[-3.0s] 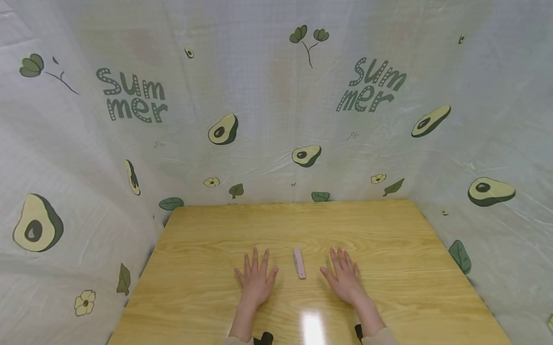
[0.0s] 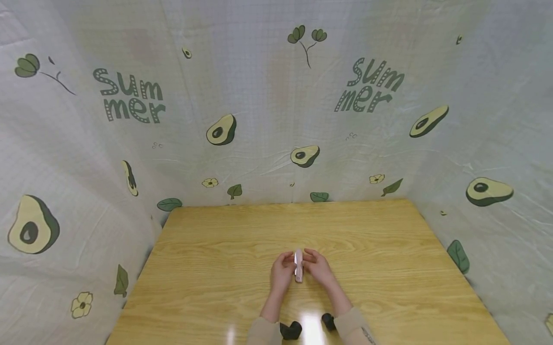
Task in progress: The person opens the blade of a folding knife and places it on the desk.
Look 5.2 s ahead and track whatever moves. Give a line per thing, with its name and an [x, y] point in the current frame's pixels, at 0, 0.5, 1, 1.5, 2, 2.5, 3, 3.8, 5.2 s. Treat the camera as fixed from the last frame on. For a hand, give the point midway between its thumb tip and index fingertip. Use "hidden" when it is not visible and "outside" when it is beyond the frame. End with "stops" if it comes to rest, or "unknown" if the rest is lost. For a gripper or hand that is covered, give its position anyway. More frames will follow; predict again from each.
left hand: [296, 263] [298, 262] [299, 260] [297, 260] [294, 256] [285, 254] [281, 254] [276, 255] [273, 260]
right hand: [306, 260] [304, 260] [302, 257] [302, 257] [304, 256] [311, 253] [315, 252] [321, 253] [322, 257]

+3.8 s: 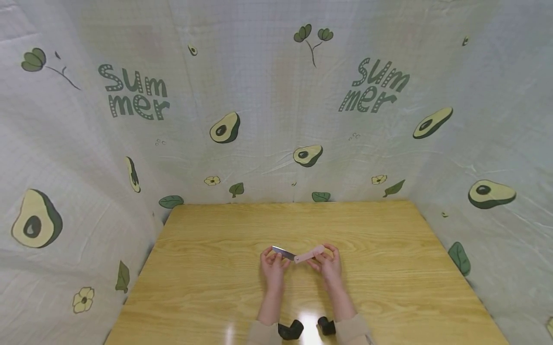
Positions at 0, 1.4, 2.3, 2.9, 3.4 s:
right hand: [322, 252] [323, 257] [322, 256] [321, 262] [321, 265]

